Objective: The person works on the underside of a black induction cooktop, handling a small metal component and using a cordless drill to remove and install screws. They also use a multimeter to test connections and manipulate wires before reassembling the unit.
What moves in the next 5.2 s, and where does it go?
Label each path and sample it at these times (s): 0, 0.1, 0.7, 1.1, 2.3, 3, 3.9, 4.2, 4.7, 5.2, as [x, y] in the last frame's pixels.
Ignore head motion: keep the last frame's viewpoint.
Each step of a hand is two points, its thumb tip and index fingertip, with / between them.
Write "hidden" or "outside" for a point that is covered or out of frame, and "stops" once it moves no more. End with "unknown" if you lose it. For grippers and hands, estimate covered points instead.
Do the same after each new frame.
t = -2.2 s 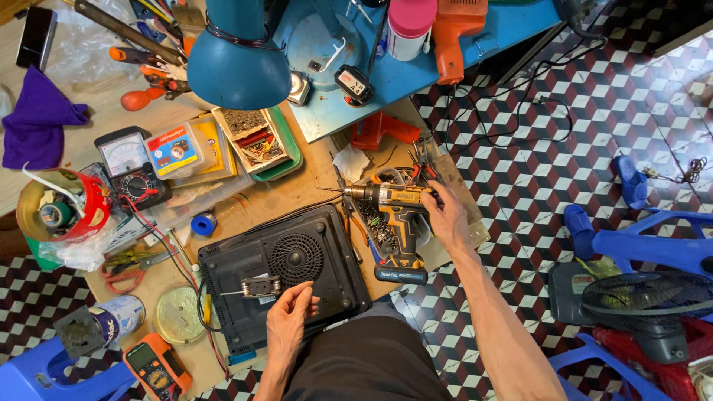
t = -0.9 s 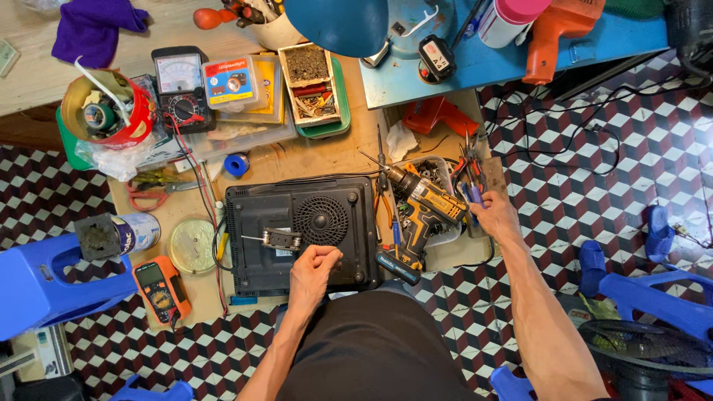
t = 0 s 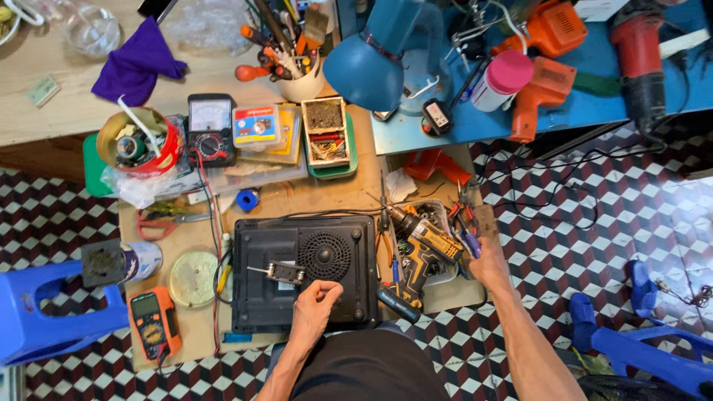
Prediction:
purple handled screwdriver: [471, 242] [469, 244] [474, 249] [483, 256] stops
left hand: [337, 289]/[337, 288] [340, 284]/[342, 281] [337, 294]/[339, 288] [338, 294]/[340, 291] [318, 310]/[322, 309] [302, 315]/[304, 315] [266, 334]/[272, 332] [251, 315]/[254, 316] [269, 271]/[277, 271] [383, 286]/[383, 288]
right hand: [470, 251]/[475, 234] [470, 254]/[472, 235] [480, 263]/[483, 239] [448, 276]/[448, 276] [425, 275]/[427, 272] [412, 279]/[410, 282] [403, 277]/[397, 275] [402, 281]/[396, 281] [409, 291]/[420, 280] [421, 268]/[423, 268]

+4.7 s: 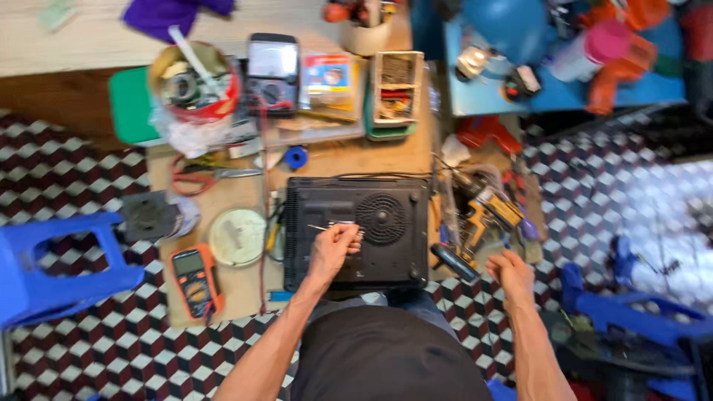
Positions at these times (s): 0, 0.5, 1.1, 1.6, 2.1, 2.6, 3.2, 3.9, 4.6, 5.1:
yellow and black cordless drill: [480, 218] [483, 218] [595, 208] [545, 140] [524, 137] [511, 131] [507, 126] stops
clear plastic tub of screws: [474, 204] [474, 204] [474, 204] [474, 204] [474, 204] [474, 204] [480, 225] [485, 236] [545, 276] [475, 226]
left hand: [359, 226]/[362, 228] [473, 245]/[467, 248] [503, 257]/[500, 261] [483, 283]/[482, 287] [499, 263]/[496, 268] [536, 244]/[531, 242] [510, 257]/[506, 255] [518, 269]/[514, 267] [557, 322]/[548, 321] [499, 266]/[495, 262]
right hand: [492, 250]/[497, 242] [506, 229]/[502, 230] [626, 210]/[621, 213] [566, 121]/[565, 111] [552, 102]/[553, 87] [564, 83]/[563, 76] [595, 135]/[590, 134] [533, 229]/[529, 220] [583, 283]/[579, 272] [522, 225]/[519, 224]

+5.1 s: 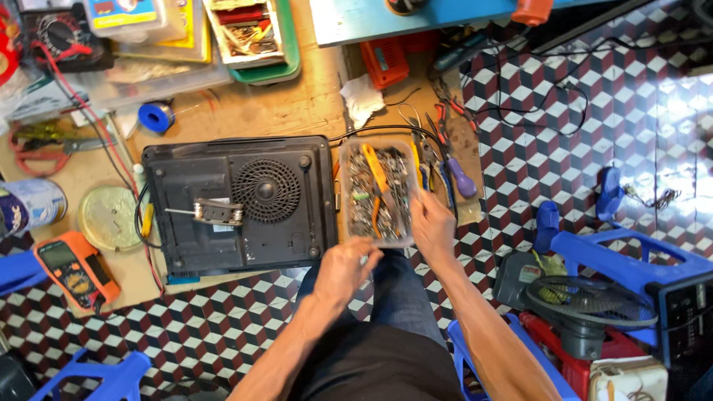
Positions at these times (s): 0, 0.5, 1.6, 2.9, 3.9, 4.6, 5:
clear plastic tub of screws: [380, 192] [372, 176] stops
red and black handled pliers: [449, 108] [449, 108] [449, 108] [335, 236] [183, 186] [177, 183] [173, 180]
purple handled screwdriver: [461, 177] [461, 177] [436, 184] [427, 193] stops
left hand: [377, 254]/[373, 249] [369, 240]/[364, 238] [376, 242]/[369, 241] [194, 267]/[201, 266] [95, 225]/[114, 226] [85, 220]/[106, 222] [93, 219]/[114, 222]
right hand: [415, 197]/[413, 194] [418, 209]/[428, 185] [450, 188]/[442, 173] [286, 245]/[272, 237] [80, 187]/[92, 195] [76, 178]/[87, 186] [71, 176]/[81, 190]

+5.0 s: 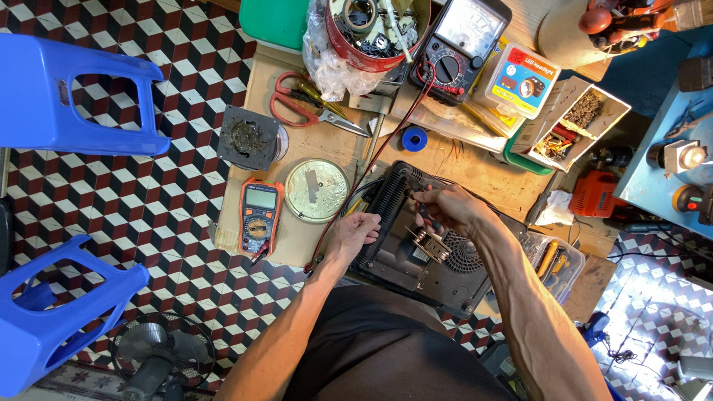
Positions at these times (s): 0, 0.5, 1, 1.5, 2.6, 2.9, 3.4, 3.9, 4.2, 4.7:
folding hex key set: [431, 245] [431, 245] [431, 245] [431, 245] [424, 240] [437, 258] [431, 263] [426, 259] [430, 269] [435, 270]
red and black handled pliers: [423, 207] [423, 244] [376, 257] [547, 324] [541, 285] stops
left hand: [377, 217]/[377, 222] [373, 199]/[379, 199] [339, 199]/[336, 201] [347, 207]/[346, 205] [425, 264]/[419, 256] [408, 246]/[409, 244] [414, 251]/[417, 249] [414, 259]/[412, 259] [418, 261]/[416, 258] [421, 266]/[425, 262]
right hand: [416, 193]/[420, 208] [418, 229]/[418, 249] [371, 265]/[373, 278] [556, 330]/[544, 334] [453, 280]/[467, 258] [462, 305]/[458, 282] [459, 305]/[447, 290] [453, 307]/[449, 283] [453, 297]/[434, 292] [466, 294]/[445, 293]

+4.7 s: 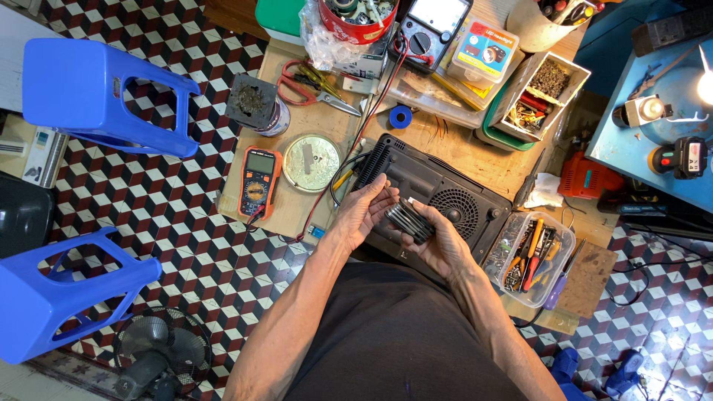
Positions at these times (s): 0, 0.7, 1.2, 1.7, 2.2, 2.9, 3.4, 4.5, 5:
folding hex key set: [410, 221] [417, 214] [423, 203] [419, 206] [413, 170] [402, 151] [396, 148] [390, 142] [396, 149]
left hand: [380, 179]/[388, 185] [383, 179]/[392, 180] [380, 175]/[389, 175] [379, 174]/[391, 172] [378, 146]/[387, 146] [380, 132]/[387, 125] [376, 127]/[380, 122] [374, 138]/[370, 126] [375, 137]/[366, 108]
right hand: [419, 202]/[403, 208] [431, 196]/[414, 203] [413, 207]/[412, 193] [415, 194]/[411, 192] [389, 160]/[403, 148] [379, 131]/[388, 116] [372, 127]/[376, 116] [366, 105]/[379, 114] [383, 114]/[394, 123]

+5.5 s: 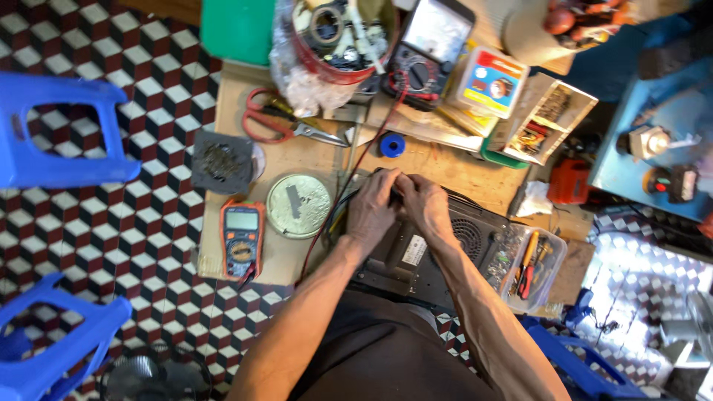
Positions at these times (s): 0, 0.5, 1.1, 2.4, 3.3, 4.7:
left hand: [397, 202]/[398, 170] [399, 198]/[400, 168] [399, 197]/[405, 177] [416, 207]/[424, 190] [416, 204]/[421, 173] [424, 208]/[428, 176]
right hand: [402, 178]/[401, 179] [395, 183]/[409, 180] [407, 192]/[417, 178] [411, 205]/[427, 185] [402, 200]/[415, 197] [404, 185]/[411, 178]

